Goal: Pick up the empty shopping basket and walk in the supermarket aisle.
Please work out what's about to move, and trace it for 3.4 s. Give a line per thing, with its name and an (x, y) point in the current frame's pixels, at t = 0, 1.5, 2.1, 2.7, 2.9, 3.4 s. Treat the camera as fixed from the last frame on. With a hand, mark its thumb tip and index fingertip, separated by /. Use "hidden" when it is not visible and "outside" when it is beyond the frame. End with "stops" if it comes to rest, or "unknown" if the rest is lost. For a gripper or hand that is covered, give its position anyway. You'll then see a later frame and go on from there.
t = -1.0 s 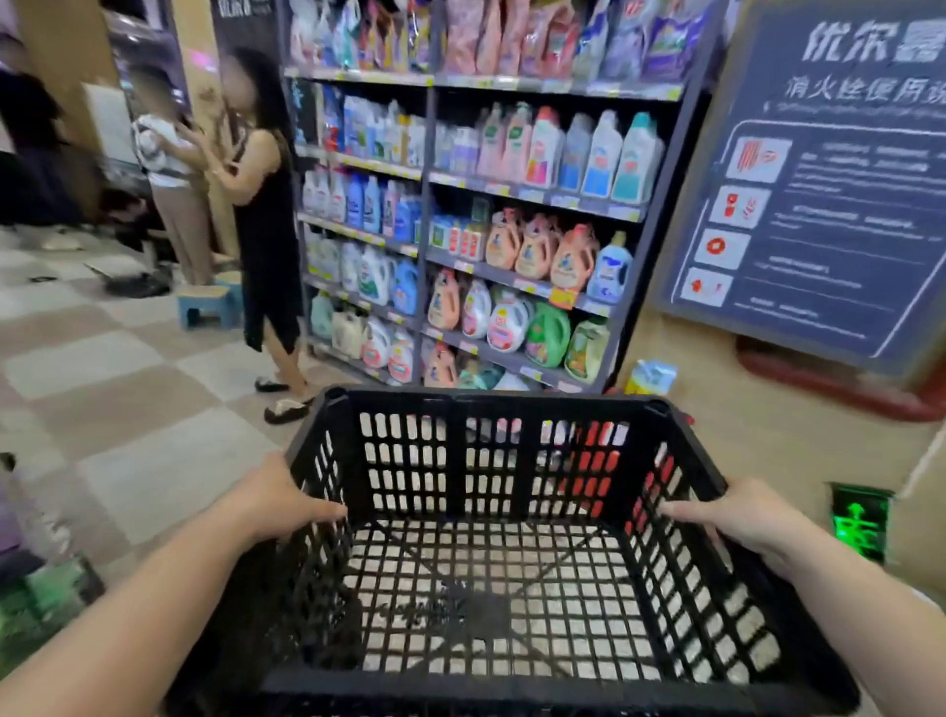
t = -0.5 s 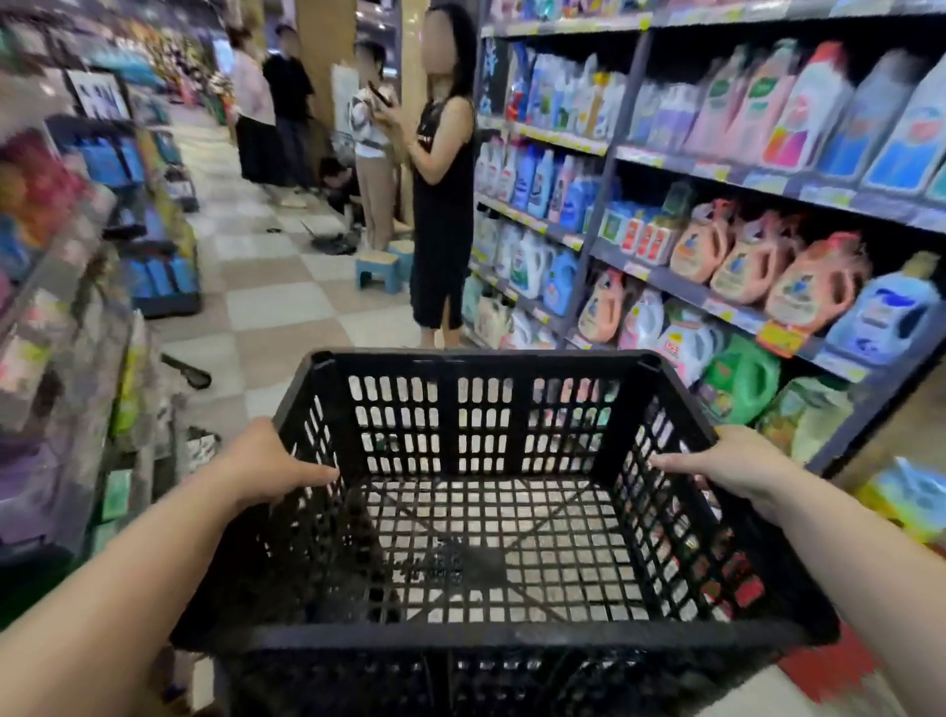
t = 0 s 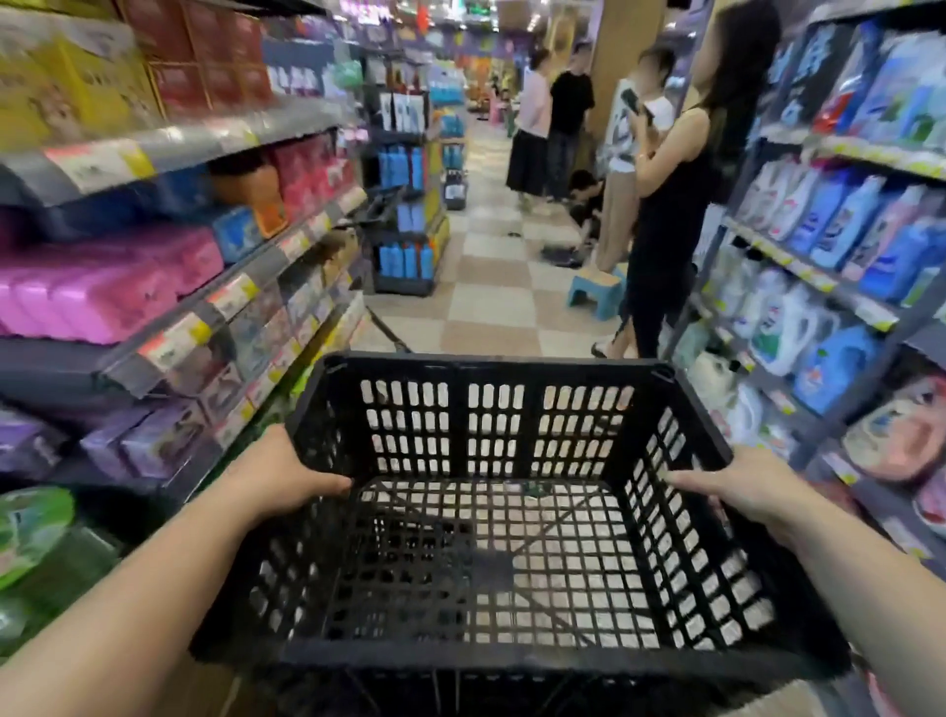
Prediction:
black plastic shopping basket: (500, 532) (404, 514) (390, 556) stops
left hand: (363, 486)/(305, 452) (364, 601)/(316, 645) (358, 639)/(312, 688) (364, 640)/(314, 691) (364, 640)/(313, 693) (369, 628)/(298, 694)
right hand: (665, 478)/(696, 481) (411, 433)/(411, 421) (405, 480)/(406, 468) (405, 478)/(408, 466) (404, 479)/(405, 467) (405, 480)/(392, 451)

